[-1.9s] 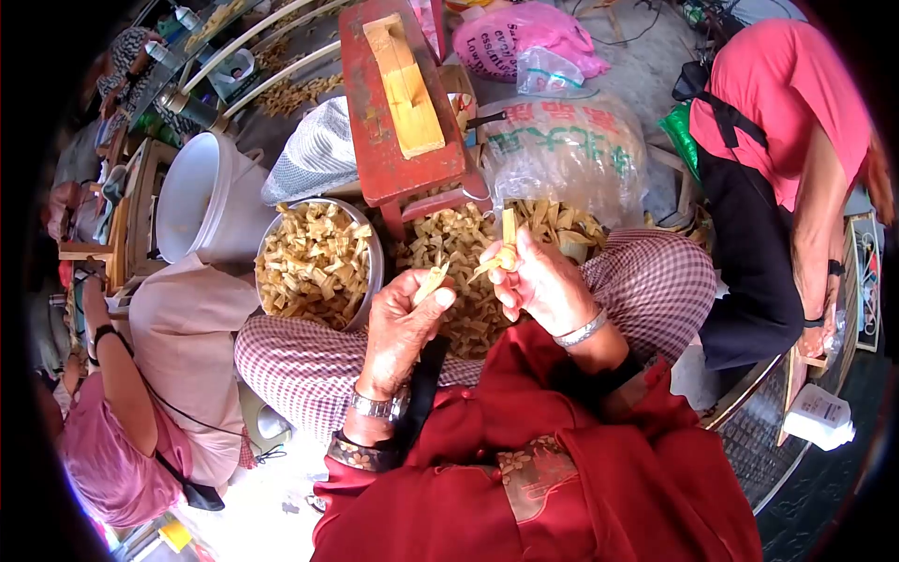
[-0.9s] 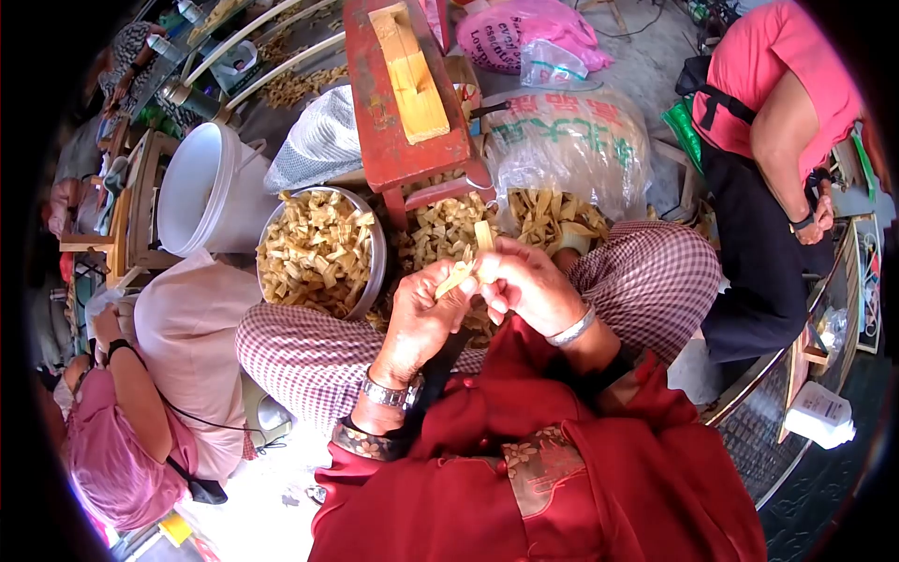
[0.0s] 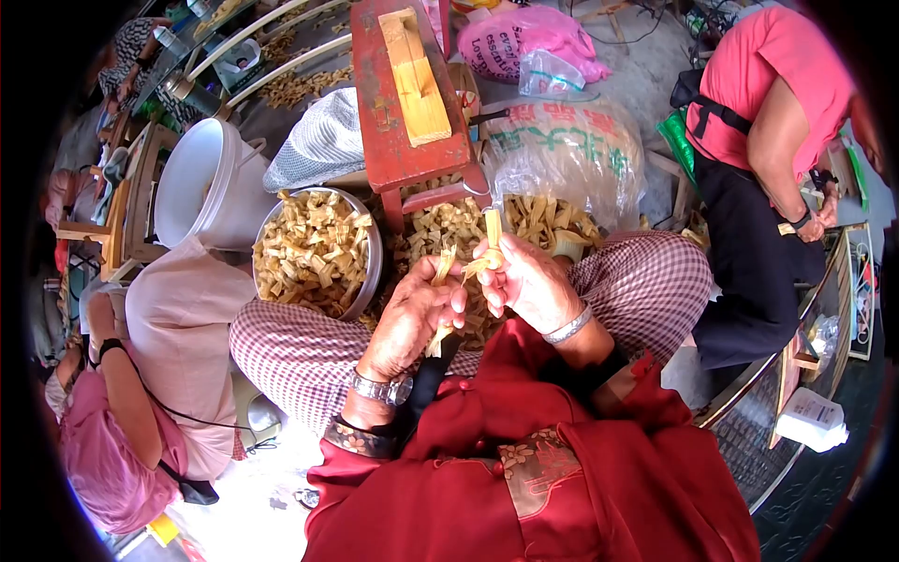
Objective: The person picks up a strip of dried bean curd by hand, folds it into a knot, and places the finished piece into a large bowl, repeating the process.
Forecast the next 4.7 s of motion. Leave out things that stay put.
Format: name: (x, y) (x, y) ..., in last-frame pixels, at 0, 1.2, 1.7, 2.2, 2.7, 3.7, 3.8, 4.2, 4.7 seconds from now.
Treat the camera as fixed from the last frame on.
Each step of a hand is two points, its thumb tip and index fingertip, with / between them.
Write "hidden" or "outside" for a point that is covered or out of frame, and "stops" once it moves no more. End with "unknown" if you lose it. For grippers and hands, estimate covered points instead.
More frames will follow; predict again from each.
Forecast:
short dried bean curd strip: (444, 270) (424, 287) (428, 290) (432, 294) (414, 287) (444, 318) (444, 319) (441, 316) (438, 292)
knotted dried bean curd piece: (490, 250) (456, 274) (453, 283) (456, 292) (450, 290) hidden hidden hidden hidden
left hand: (446, 288)/(460, 271) (443, 286)/(451, 286) (447, 288)/(452, 292) (453, 291)/(455, 301) (429, 283)/(443, 278) (473, 330)/(463, 312) (473, 330)/(463, 311) (472, 320)/(465, 323) (390, 264)/(451, 277)
right hand: (512, 237)/(479, 251) (493, 263)/(483, 267) (459, 298)/(467, 274) (467, 294)/(457, 272) (469, 289)/(457, 272) (460, 297)/(469, 322) (459, 299)/(469, 325) (464, 297)/(472, 323) (485, 264)/(497, 296)

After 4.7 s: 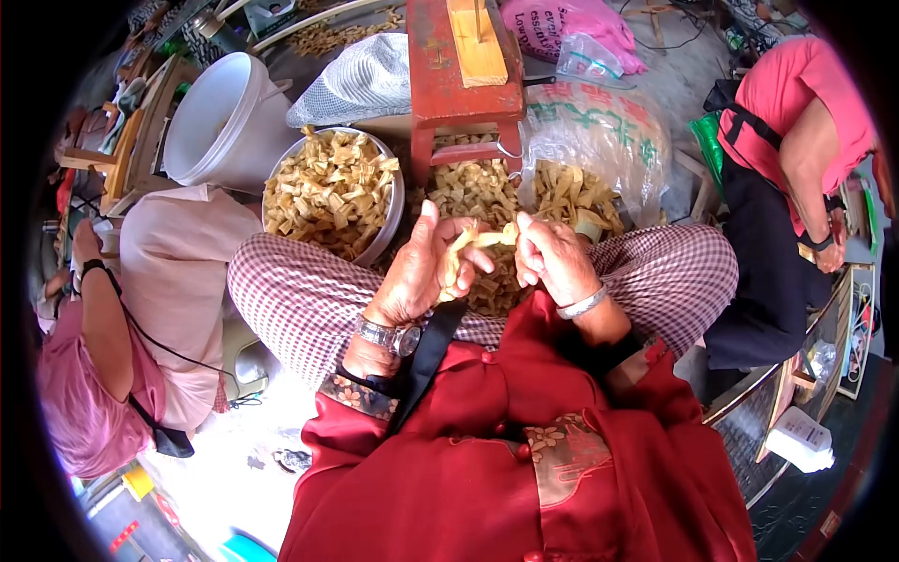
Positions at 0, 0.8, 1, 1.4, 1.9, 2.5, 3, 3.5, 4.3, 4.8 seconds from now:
short dried bean curd strip: (471, 240) (466, 280) (488, 256) (494, 207) (491, 42) (485, 9) (420, 42) (449, 185) hidden hidden
left hand: (425, 202)/(484, 228) (477, 243)/(483, 242) (480, 247)/(484, 251) (468, 206)/(469, 206) (467, 40)/(467, 41) (462, 3)/(463, 6) (413, 22)/(421, 49) (445, 180)/(446, 190) (459, 210)/(457, 192) (475, 209)/(472, 217)
right hand: (526, 217)/(532, 253) (489, 250)/(489, 252) (503, 240)/(501, 242) (514, 207)/(510, 199) (514, 39)/(519, 43) (509, 10)/(509, 12) (547, 31)/(538, 35) (563, 86)/(557, 97) (534, 242)/(530, 225) (472, 289)/(455, 257)

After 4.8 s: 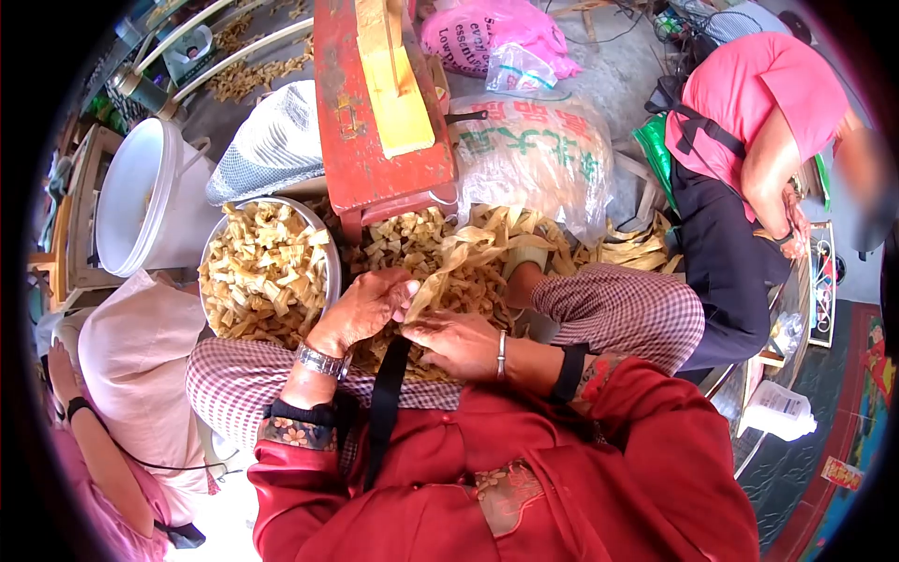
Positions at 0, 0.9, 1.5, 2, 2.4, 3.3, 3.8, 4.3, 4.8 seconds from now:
long dried bean curd strip: (447, 267) (425, 295) (435, 307) (434, 321) (446, 306) (514, 371) (438, 355) (563, 330) (614, 310)
left hand: (416, 286)/(413, 289) (434, 303)/(436, 306) (426, 361)/(429, 348) (434, 365)/(444, 368) (424, 365)/(438, 351) (487, 447)/(477, 432) (426, 343)/(433, 339) (461, 400)/(475, 387) (396, 317)/(393, 296)
right hand: (427, 361)/(404, 331) (406, 426)/(375, 419) (407, 383)/(401, 380) (440, 315)/(441, 314) (436, 355)/(439, 354) (471, 293)/(458, 292) (427, 444)/(421, 437) (673, 225)/(642, 231) (783, 216)/(730, 187)

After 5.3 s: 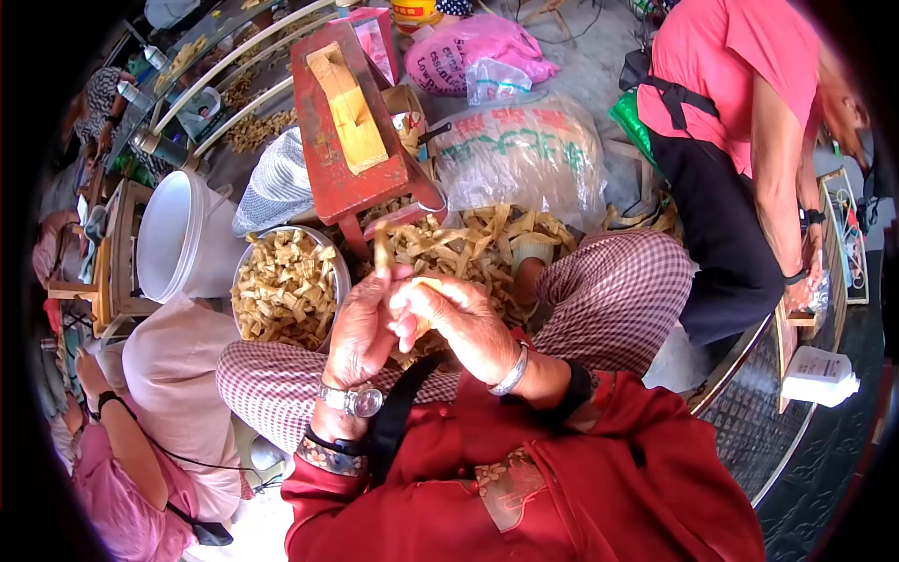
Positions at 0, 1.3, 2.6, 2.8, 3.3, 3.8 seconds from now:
long dried bean curd strip: (385, 260) (389, 339) (362, 254) (344, 259) (350, 232) (342, 223)
left hand: (382, 272)/(409, 278) (374, 306)/(369, 295) (337, 230)/(357, 214) (302, 234)/(356, 227) (251, 220)/(300, 203) (334, 206)/(349, 209)
right hand: (418, 288)/(397, 304) (373, 301)/(379, 298) (365, 231)/(361, 248) (357, 251)/(361, 244) (381, 237)/(389, 229) (383, 223)/(389, 226)

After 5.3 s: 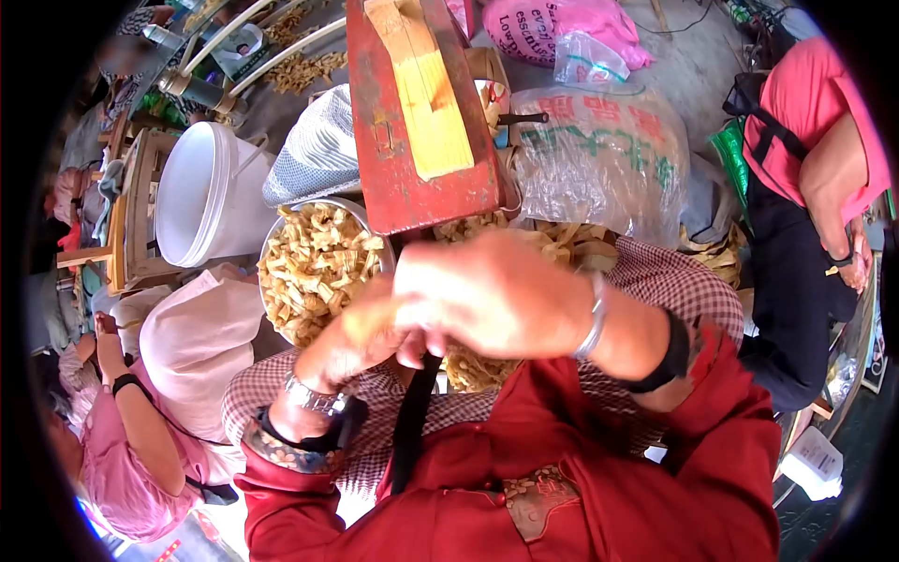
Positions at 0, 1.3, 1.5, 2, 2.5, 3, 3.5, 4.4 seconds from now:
long dried bean curd strip: hidden (433, 251) (437, 275) (466, 272) (445, 244) (426, 253) (406, 142) (368, 288)
left hand: (423, 325)/(444, 331) (454, 275)/(438, 186) (448, 239)/(437, 187) (392, 197)/(506, 205) (294, 199)/(381, 195) (409, 224)/(415, 226) (320, 122)/(323, 132) (436, 311)/(436, 315)
right hand: (407, 312)/(424, 301) (449, 234)/(422, 240) (433, 231)/(423, 236) (524, 179)/(440, 216) (512, 225)/(539, 235) (452, 267)/(463, 256) (472, 148)/(502, 164) (417, 299)/(446, 287)

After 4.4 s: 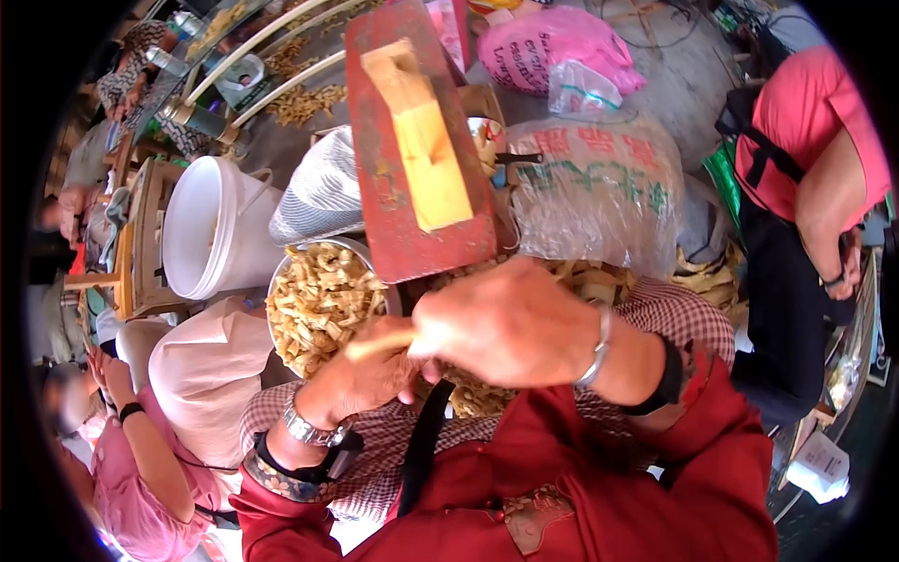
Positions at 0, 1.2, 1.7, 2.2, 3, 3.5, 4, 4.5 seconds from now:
long dried bean curd strip: (382, 341) (445, 333) (456, 320) (439, 325) (417, 271) (439, 124) (411, 353) (496, 321)
left hand: (443, 355)/(442, 356) (428, 361)/(441, 279) (441, 294)/(467, 256) (365, 275)/(450, 297) (340, 243)/(341, 248) (382, 116)/(382, 126) (419, 336)/(410, 335) (480, 335)/(486, 307)
right hand: (426, 351)/(452, 339) (464, 342)/(471, 310) (475, 297)/(465, 260) (490, 307)/(502, 299) (485, 284)/(506, 286) (486, 119)/(507, 135) (462, 366)/(473, 350) (474, 397)/(462, 387)

